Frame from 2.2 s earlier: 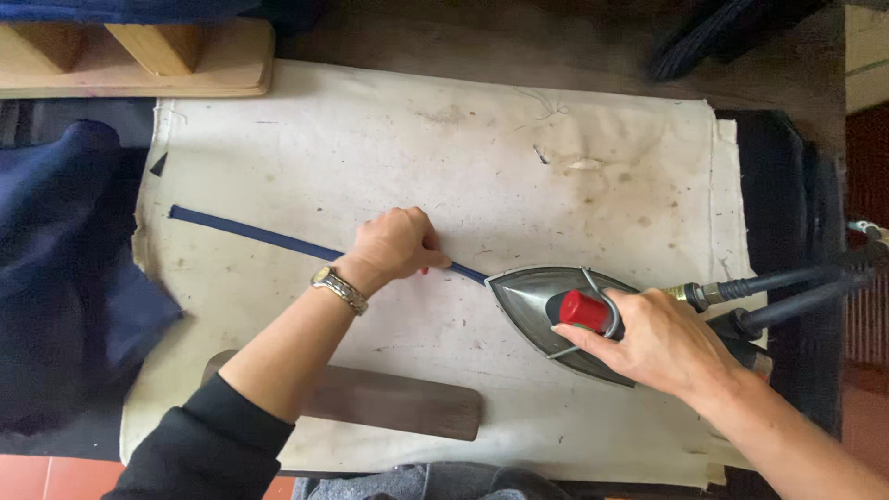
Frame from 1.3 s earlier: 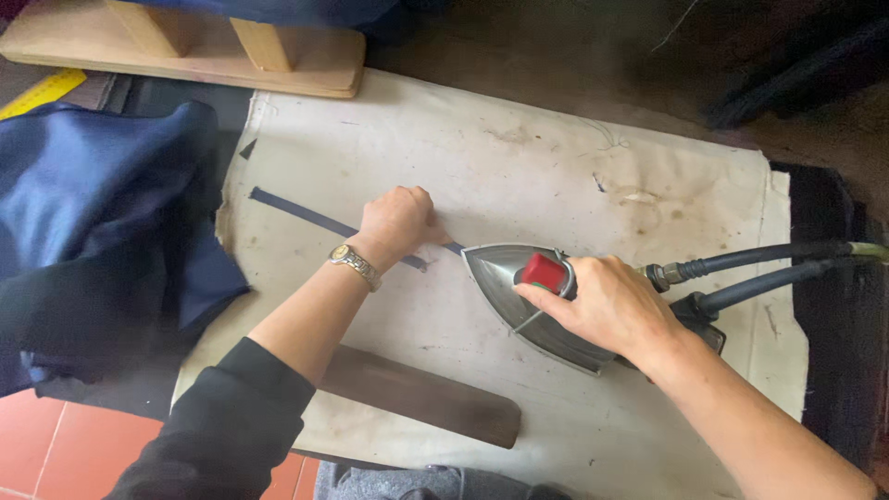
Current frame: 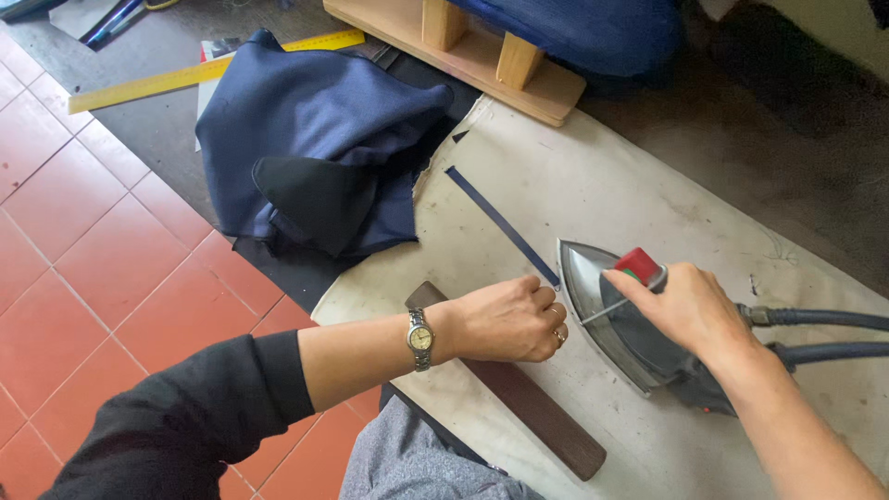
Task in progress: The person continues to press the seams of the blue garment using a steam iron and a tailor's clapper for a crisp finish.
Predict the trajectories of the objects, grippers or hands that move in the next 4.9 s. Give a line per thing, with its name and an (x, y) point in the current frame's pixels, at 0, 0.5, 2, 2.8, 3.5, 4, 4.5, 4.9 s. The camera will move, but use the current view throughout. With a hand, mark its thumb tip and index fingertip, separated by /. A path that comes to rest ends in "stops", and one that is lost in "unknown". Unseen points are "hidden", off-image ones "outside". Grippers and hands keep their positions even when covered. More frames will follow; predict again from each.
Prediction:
steam iron with red knob: (642, 322) (674, 361) outside (878, 356) (884, 346) (884, 346) (880, 346) (755, 393)
dark wooden tailor's clapper: (507, 382) (507, 382) (626, 316) (621, 323) (524, 384) stops
narrow navy fabric strip with loose thread: (503, 225) (505, 226) (477, 196) (477, 196) (477, 196) (477, 196) (477, 196) (466, 195)
narrow navy fabric strip: hidden (582, 263) hidden hidden (635, 327) (664, 334) (642, 315) (642, 315)
left hand: (551, 316)/(533, 329) (499, 227)/(501, 219) (619, 344)/(662, 319) (616, 347)/(650, 320) (581, 389)/(598, 347) (605, 307)/(608, 292) (553, 253)/(557, 239) (491, 222)/(495, 207)
right hand: (607, 277)/(671, 314) (650, 327)/(690, 365) outside (870, 293)/(886, 323) (683, 404)/(681, 383) (753, 379)/(751, 366) outside (763, 375)/(791, 408)

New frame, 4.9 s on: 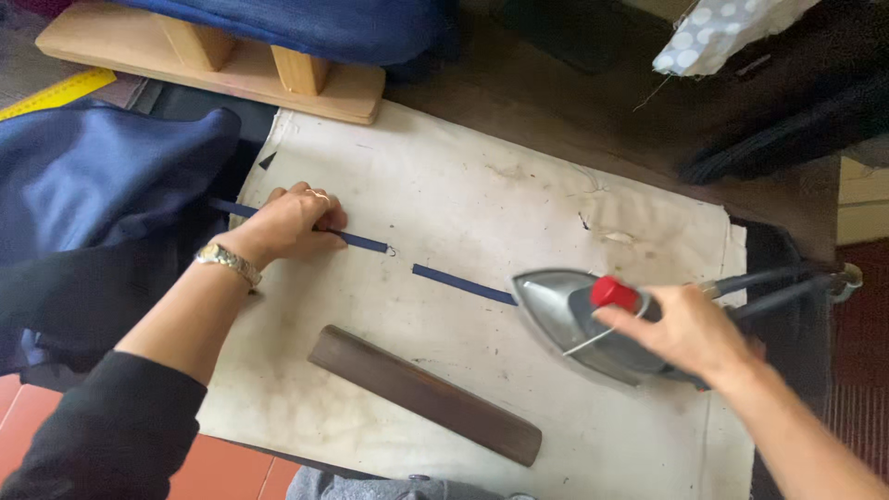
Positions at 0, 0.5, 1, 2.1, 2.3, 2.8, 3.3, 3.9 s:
steam iron with red knob: (604, 326) (465, 285) (588, 327) (694, 260) stops
dark wooden tailor's clapper: (424, 396) (424, 396) (431, 393) (477, 253) (454, 208) (456, 207) (458, 211) (537, 137)
narrow navy fabric strip with loose thread: (299, 226) (342, 191) (337, 190) (337, 190) (337, 190) (337, 190) (369, 183) (174, 151)
narrow navy fabric strip: (486, 292) (486, 292) (486, 292) (486, 292) (486, 292) (493, 297) (345, 171) (89, 159)
left hand: (337, 245)/(337, 227) (409, 147)/(402, 134) (413, 419)/(429, 361) (460, 278)/(475, 232) (442, 235)/(454, 192) (448, 291)/(448, 282) (334, 208)/(313, 184) (157, 190)/(148, 186)
right hand: (600, 313)/(630, 331) (429, 281)/(480, 290) (558, 320)/(608, 336) (714, 224)/(737, 221) (595, 300)/(597, 290) (540, 305)/(542, 297) (469, 231)/(467, 191) (545, 157)/(561, 120)

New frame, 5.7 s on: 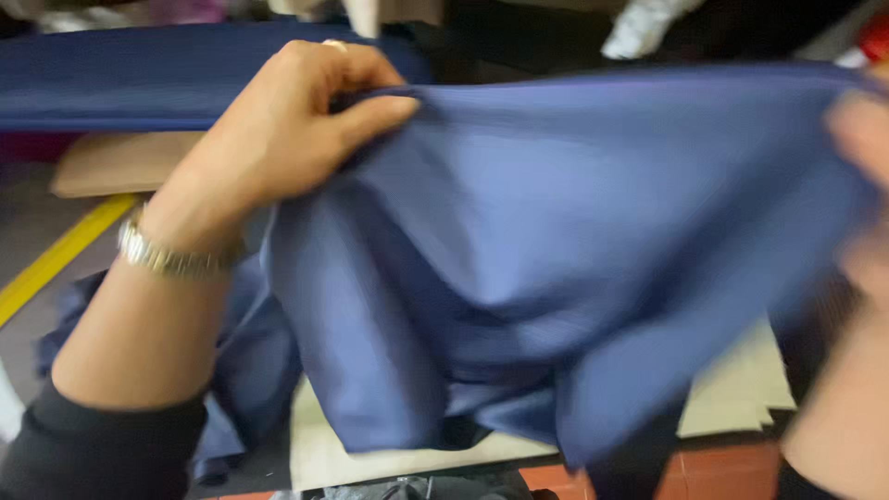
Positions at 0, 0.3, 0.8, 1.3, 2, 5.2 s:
blue trouser panel with black pocket: (542, 250) (469, 306) (461, 304) (446, 296) (474, 295) (371, 340)
blue trouser panel: (236, 354) (236, 354) (236, 354) (236, 354) (110, 346) (150, 294)
left hand: (395, 112)/(394, 118) (355, 210)/(353, 181) (557, 420)/(579, 408) (457, 292)/(430, 274) (119, 361)/(130, 327) (232, 276)/(208, 242)

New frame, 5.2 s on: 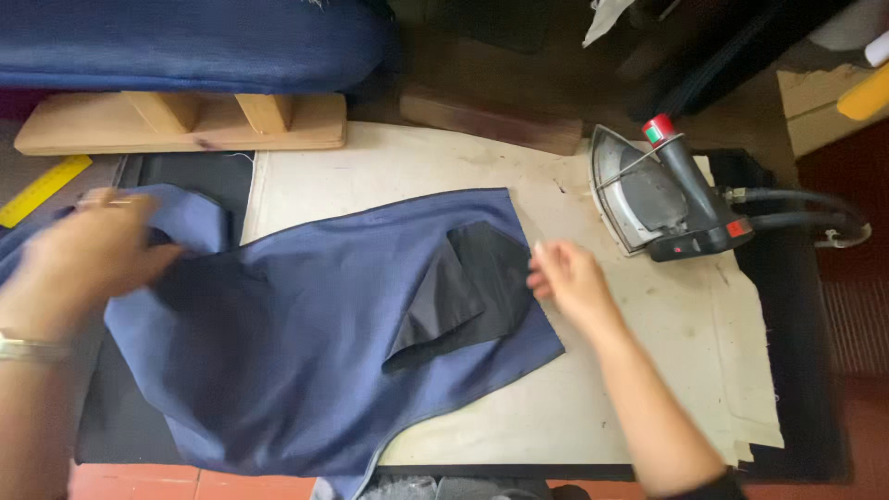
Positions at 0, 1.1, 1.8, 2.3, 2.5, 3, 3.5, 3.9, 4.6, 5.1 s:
steam iron with red knob: (663, 194) (663, 194) (663, 194) (663, 194) (663, 194) (663, 194) (661, 195) (613, 264) (570, 282) (653, 244)
blue trouser panel with black pocket: (313, 333) (293, 326) (383, 344) (389, 356) (412, 360) (355, 331) (315, 339) stops
left hand: (179, 252)/(162, 216) (430, 268)/(439, 250) (438, 288)/(439, 256) (400, 313)/(496, 320) (449, 313)/(393, 308) (462, 286)/(458, 239) (517, 351)/(520, 306) (386, 351)/(386, 331) (404, 336)/(407, 319) (397, 315)/(400, 296)
right hand: (534, 247)/(532, 255) (587, 328)/(590, 327) (605, 253)/(598, 250) (649, 336)/(628, 334) (598, 261)/(612, 289) (579, 265)/(588, 255) (654, 147)/(653, 169) (604, 216)/(625, 257) (546, 238)/(583, 273) (639, 191)/(664, 240)

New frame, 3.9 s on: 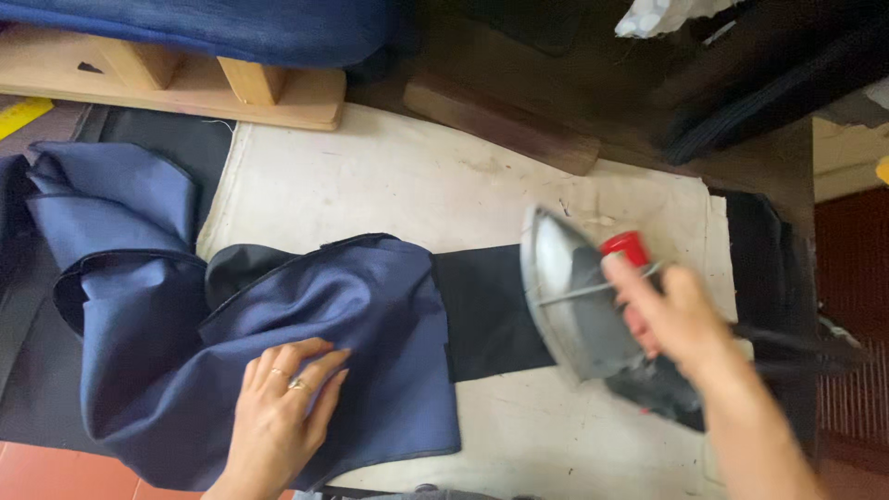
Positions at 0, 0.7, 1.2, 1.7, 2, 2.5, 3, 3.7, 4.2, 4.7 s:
steam iron with red knob: (608, 308) (557, 316) (654, 287) (695, 227) (682, 249) stops
blue trouser panel with black pocket: (264, 347) (264, 347) (264, 347) (280, 358) (284, 350) (279, 354) (242, 354) (190, 385) (207, 413) (288, 380)
left hand: (344, 375)/(348, 352) (368, 358)/(374, 338) (362, 338)/(368, 317) (406, 262)/(400, 230) (389, 254)/(390, 240) (383, 240)/(395, 228) (257, 257)/(276, 251) (304, 349)/(317, 331) (438, 352)/(434, 326) (355, 280)/(368, 243)
right hand: (609, 259)/(623, 306) (541, 271)/(574, 315) (650, 232)/(668, 290) (645, 194)/(676, 183) (538, 308)/(566, 292) (427, 452)/(450, 435) (393, 300)/(402, 291) (391, 372)/(379, 366) (473, 366)/(477, 360) (613, 394)/(617, 386)

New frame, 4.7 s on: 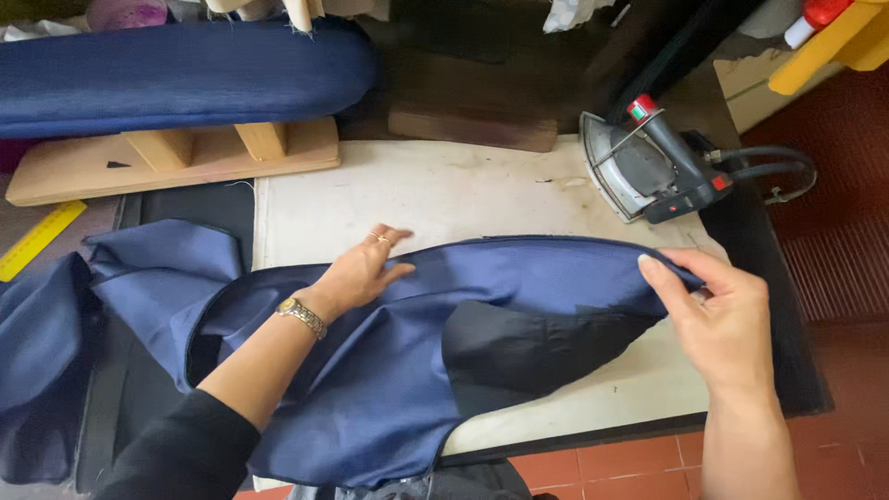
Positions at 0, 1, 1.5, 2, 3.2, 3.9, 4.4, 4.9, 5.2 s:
steam iron with red knob: (650, 167) (650, 167) (650, 167) (650, 167) (650, 167) (657, 149) (617, 251) (682, 257) (703, 284)
blue trouser panel with black pocket: (396, 347) (417, 110) (388, 254) (392, 246) (384, 250) stops
left hand: (410, 270)/(411, 239) (111, 193)/(143, 153) (342, 365)/(344, 351) (447, 244)/(423, 235) (574, 336)/(574, 294) (469, 319)/(450, 277) (489, 290)/(475, 253) (471, 290)/(451, 253) (418, 302)/(404, 271)
right hand: (648, 262)/(648, 259) (773, 158)/(731, 188) (601, 289)/(607, 287) (587, 223)/(598, 214) (632, 297)/(622, 282) (640, 106)/(652, 131) (598, 262)/(617, 263) (659, 243)/(698, 267) (688, 268)/(728, 294)

